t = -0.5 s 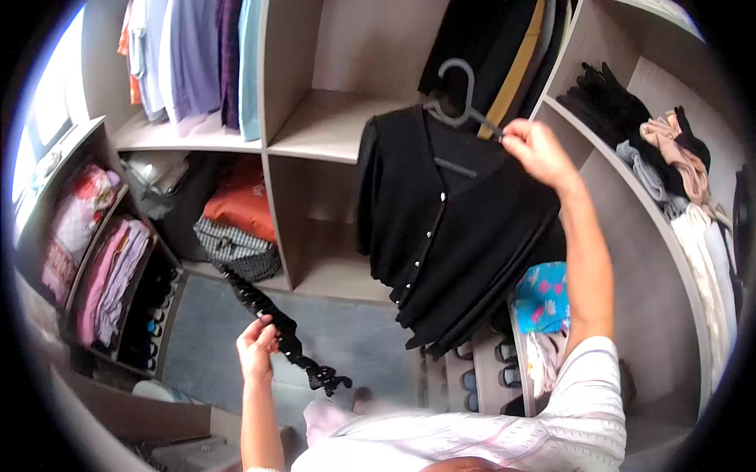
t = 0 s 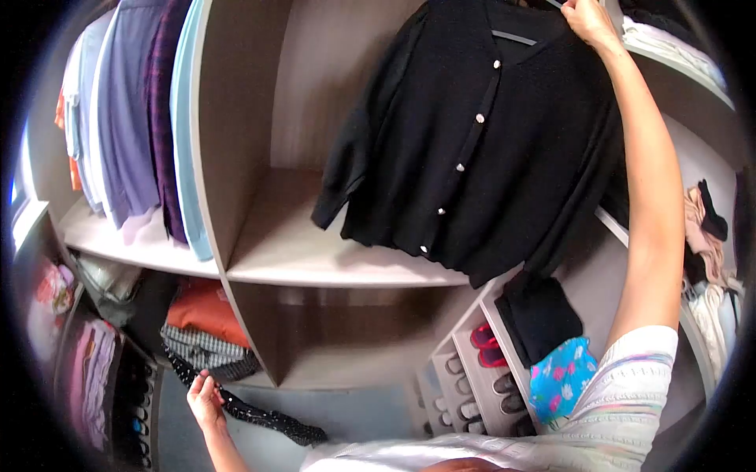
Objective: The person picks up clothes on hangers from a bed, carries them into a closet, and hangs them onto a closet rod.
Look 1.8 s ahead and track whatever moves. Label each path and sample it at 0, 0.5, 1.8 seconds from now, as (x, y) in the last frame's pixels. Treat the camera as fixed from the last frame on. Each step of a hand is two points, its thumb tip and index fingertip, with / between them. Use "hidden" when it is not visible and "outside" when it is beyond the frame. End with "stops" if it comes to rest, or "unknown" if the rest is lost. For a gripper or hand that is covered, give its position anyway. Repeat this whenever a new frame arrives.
black buttoned cardigan on hanger: (478, 142) (446, 103) (453, 87)
black sparkly fabric strip: (236, 407) (201, 347) (208, 331)
left hand: (209, 378)/(207, 371) (192, 340)/(188, 330) (185, 324)/(183, 320)
right hand: (571, 12)/(570, 15) (506, 9)/(508, 10) outside

